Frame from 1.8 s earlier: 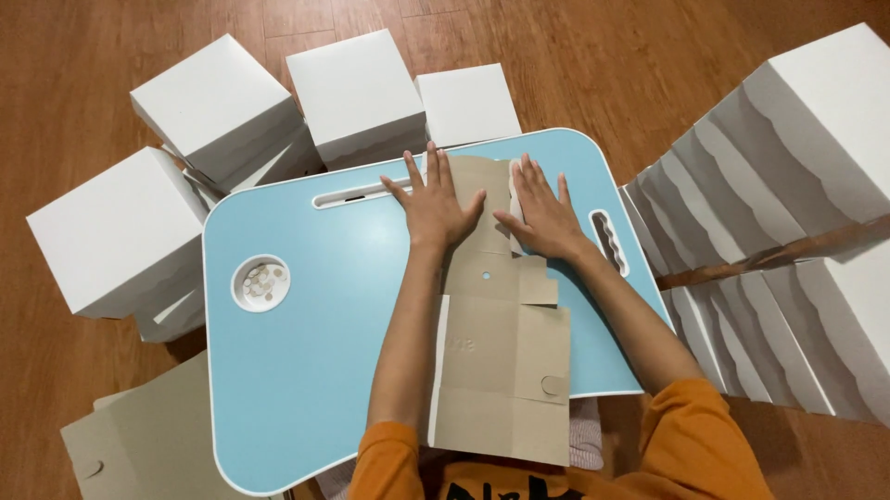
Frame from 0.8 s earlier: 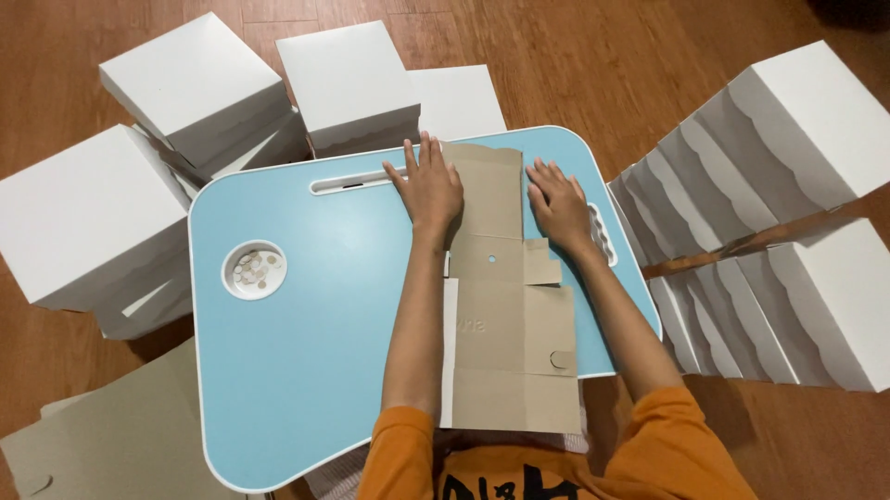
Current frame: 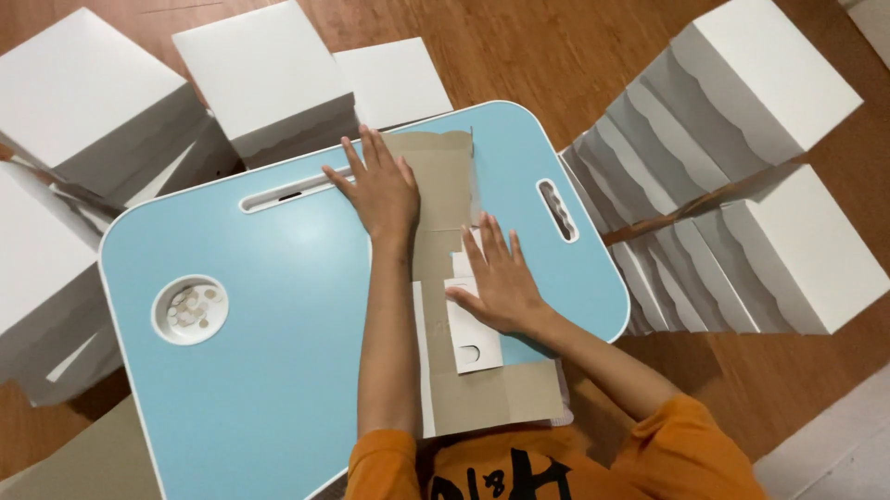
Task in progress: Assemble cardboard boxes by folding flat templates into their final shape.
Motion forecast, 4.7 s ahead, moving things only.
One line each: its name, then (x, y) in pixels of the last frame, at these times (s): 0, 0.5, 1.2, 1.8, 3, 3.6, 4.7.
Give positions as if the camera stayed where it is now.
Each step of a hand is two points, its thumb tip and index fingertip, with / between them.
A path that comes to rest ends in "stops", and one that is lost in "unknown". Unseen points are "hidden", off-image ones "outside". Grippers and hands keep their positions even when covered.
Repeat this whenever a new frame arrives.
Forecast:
brown and white cardboard box template: (442, 272) (426, 270) (445, 278) (429, 269) (423, 266) (403, 273) (395, 258)
left hand: (401, 162)/(375, 133) (387, 162)/(357, 135) (361, 152)/(351, 130) (373, 159)/(356, 134) (404, 347)/(370, 269) (277, 305)/(258, 286) (391, 391)/(394, 394)
right hand: (444, 290)/(465, 231) (397, 230)/(409, 169) (553, 371)/(535, 307) (418, 402)/(417, 325) (469, 369)/(476, 355) (473, 359)/(472, 350) (462, 344)/(467, 343)

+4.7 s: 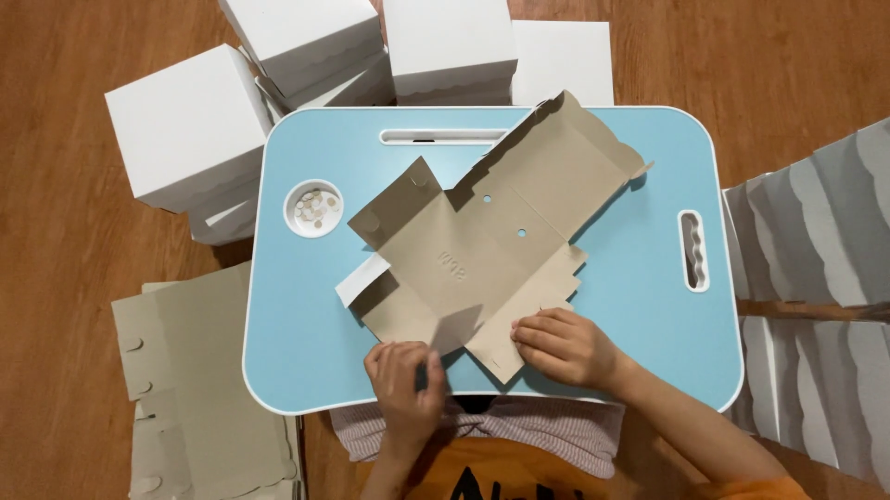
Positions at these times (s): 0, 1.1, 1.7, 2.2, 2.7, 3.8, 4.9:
brown and white cardboard box template: (487, 236) (520, 217) (535, 213) (551, 212) (566, 205) (517, 232) (512, 210)
left hand: (433, 357)/(435, 361) (517, 337)/(524, 325) (514, 322)/(526, 309) (518, 325)/(535, 306) (507, 308)/(539, 298) (436, 302)/(447, 301) (422, 293)/(428, 296)
right hand: (518, 346)/(523, 348) (529, 345)/(540, 353) (532, 330)/(540, 338) (535, 324)/(542, 335) (546, 324)/(548, 318) unknown

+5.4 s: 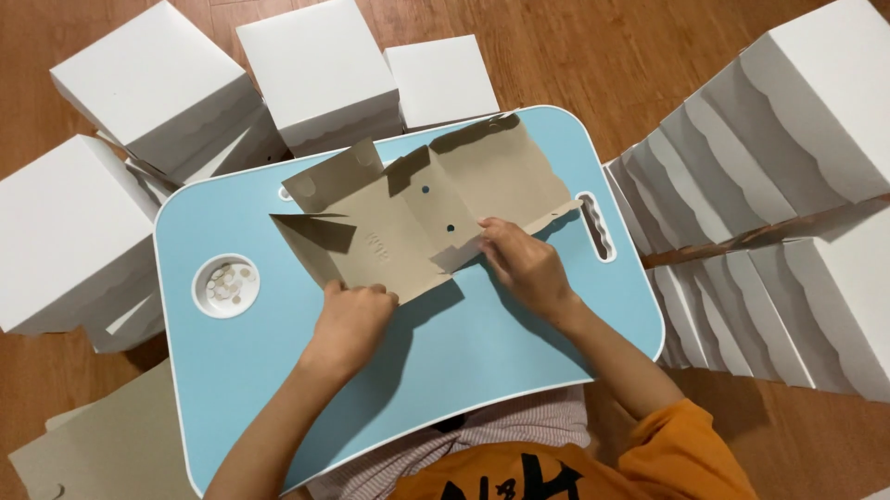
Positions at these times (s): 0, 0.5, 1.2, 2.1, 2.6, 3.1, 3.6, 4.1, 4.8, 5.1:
brown and white cardboard box template: (428, 217) (405, 221) (407, 225) (407, 228) (412, 238) (393, 237) (379, 233) (367, 238) stops
left hand: (370, 319)/(385, 315) (370, 313)/(393, 305) (439, 314)/(438, 271) (428, 294)/(444, 279) (437, 308)/(449, 296) (409, 302)/(421, 294) (390, 303)/(401, 297) (393, 307)/(401, 302) stops
right hand: (479, 246)/(479, 240) (442, 289)/(431, 286) (443, 281)/(458, 293) (447, 300)/(459, 310) (447, 305)/(456, 316) (479, 275)/(472, 252) (506, 270)/(500, 265) (503, 224)/(495, 221) (486, 262)/(473, 254) (480, 242)/(475, 240)

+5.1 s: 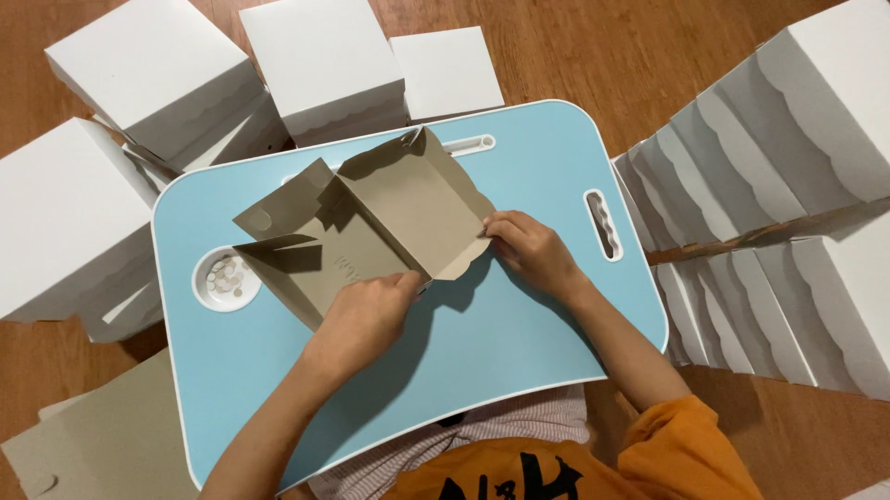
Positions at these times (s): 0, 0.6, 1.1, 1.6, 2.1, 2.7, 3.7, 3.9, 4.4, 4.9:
brown and white cardboard box template: (373, 229) (379, 239) (381, 237) (378, 243) (376, 233) (432, 269) (406, 255) (421, 268) (541, 230) (514, 229)
left hand: (402, 298)/(410, 299) (421, 310)/(423, 305) (430, 340)/(419, 308) (394, 318)/(409, 309) (370, 316)/(394, 300) (337, 261)/(351, 257) (337, 215)/(343, 195) (355, 212)/(349, 166) (448, 334)/(452, 284) (442, 328)/(442, 322)
right hand: (490, 236)/(485, 234) (506, 214)/(506, 225) (513, 211)/(511, 226) (501, 231)/(490, 225) (497, 246)/(484, 247) (458, 404)/(430, 378) (461, 330)/(454, 329) (438, 376)/(444, 373) (454, 297)/(463, 297) (471, 323)/(470, 321)

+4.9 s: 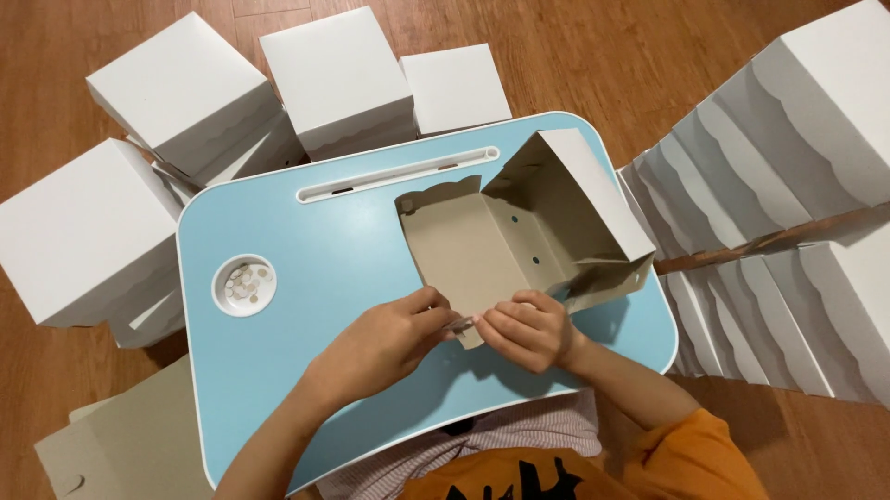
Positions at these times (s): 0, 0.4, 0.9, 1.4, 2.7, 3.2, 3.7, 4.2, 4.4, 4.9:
brown and white cardboard box template: (517, 239) (520, 234) (514, 238) (512, 231) (497, 216) (479, 212) (473, 214) (475, 210) stops
left hand: (447, 336)/(447, 330) (468, 337)/(470, 332) (463, 343)/(483, 329) (469, 336)/(473, 316) (480, 283)/(499, 264) (504, 274)/(499, 268) (499, 270)/(500, 271) (498, 265)/(507, 264) (502, 261)/(513, 257) (501, 262)/(510, 252)
right hand: (475, 332)/(475, 329) (485, 341)/(485, 347) (486, 340)/(489, 351) (486, 328)/(487, 327) (518, 302)/(530, 283) (513, 289)/(523, 291) (499, 287)/(515, 299) (512, 279)/(522, 293) (521, 276)/(525, 286) (520, 273)/(526, 282)

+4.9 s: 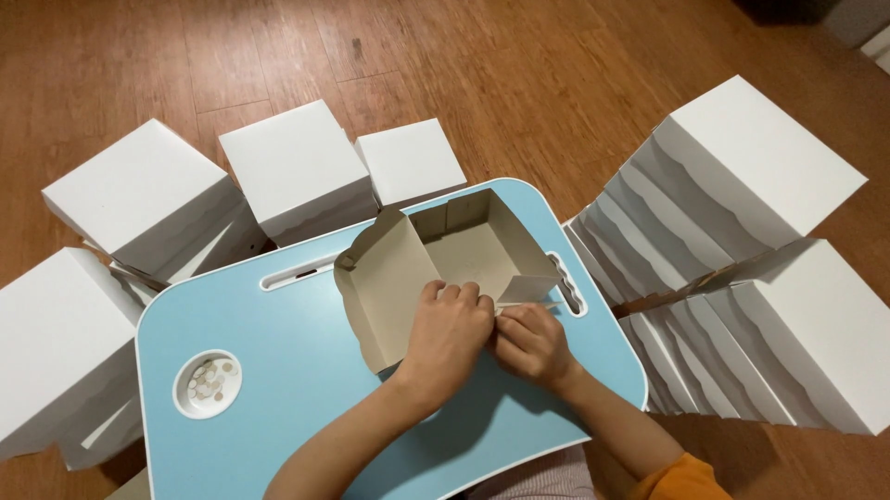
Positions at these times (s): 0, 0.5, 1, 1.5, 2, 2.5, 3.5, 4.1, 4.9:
brown and white cardboard box template: (438, 272) (440, 273) (443, 274) (438, 274) (437, 274) (437, 274) (405, 282) (398, 294) (460, 301)
left hand: (469, 323)/(476, 313) (465, 328)/(475, 313) (475, 328)/(479, 315) (464, 333)/(474, 320) (463, 333)/(470, 330) (454, 341)/(465, 338) (492, 296)/(492, 289) (491, 310)/(495, 299) (435, 395)/(451, 399)
right hand: (486, 334)/(494, 342) (485, 332)/(491, 338) (493, 327)/(499, 341) (488, 327)/(503, 336) (499, 328)/(498, 321) (537, 316)/(532, 312) (505, 293)/(514, 304) (507, 298)/(514, 311) (548, 267)/(553, 260)

